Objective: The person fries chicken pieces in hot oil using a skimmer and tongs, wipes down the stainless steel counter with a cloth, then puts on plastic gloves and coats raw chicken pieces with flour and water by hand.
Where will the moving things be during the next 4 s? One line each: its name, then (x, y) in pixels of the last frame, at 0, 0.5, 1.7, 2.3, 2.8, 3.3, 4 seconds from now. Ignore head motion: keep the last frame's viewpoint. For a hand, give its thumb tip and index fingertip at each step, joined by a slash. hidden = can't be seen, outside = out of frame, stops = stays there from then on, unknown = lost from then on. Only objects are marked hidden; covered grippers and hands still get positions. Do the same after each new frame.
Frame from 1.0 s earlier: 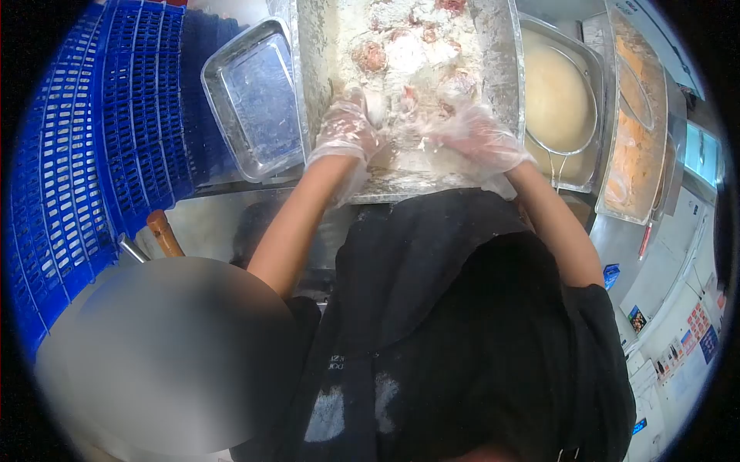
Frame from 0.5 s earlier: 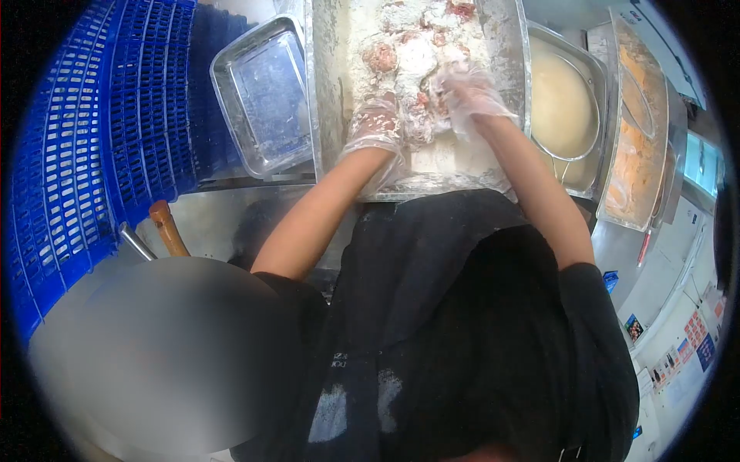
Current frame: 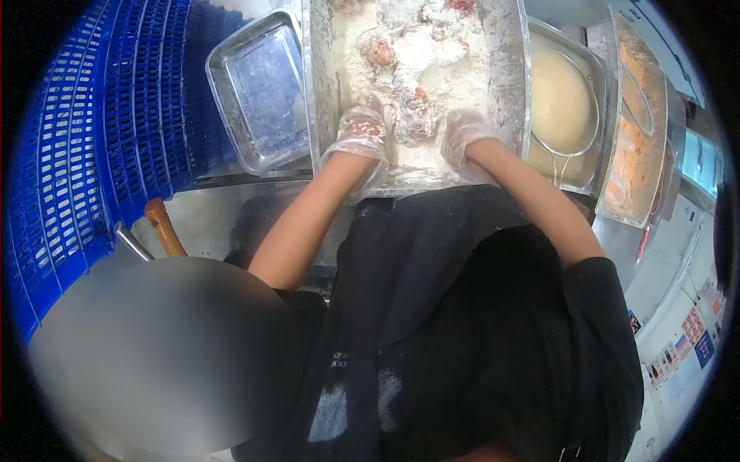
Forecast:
flour-coated raw chicken piece: (414, 119) (417, 117) (411, 124) (427, 127) (425, 125) (422, 122) (413, 127)
left hand: (381, 126)/(371, 95) (419, 135)/(407, 114) (394, 135)/(369, 107) (396, 131)/(382, 119) (403, 133)/(393, 112) (384, 109)/(364, 75) (400, 141)/(388, 124)
right hand: (457, 144)/(462, 139) (431, 155)/(433, 137) (425, 141)/(438, 93) (439, 138)/(440, 101) (410, 152)/(412, 112) (434, 86)/(448, 90) (419, 140)/(428, 112)

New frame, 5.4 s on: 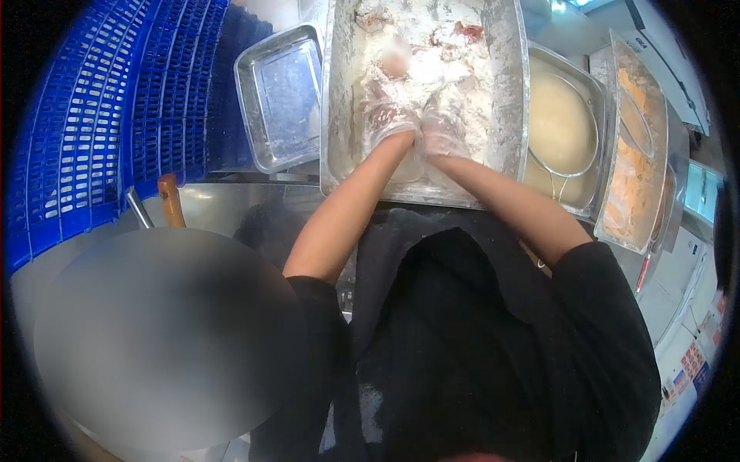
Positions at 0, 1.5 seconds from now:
left hand: (412, 103)/(368, 81) (397, 138)/(380, 108)
right hand: (419, 124)/(435, 102) (427, 144)/(443, 124)

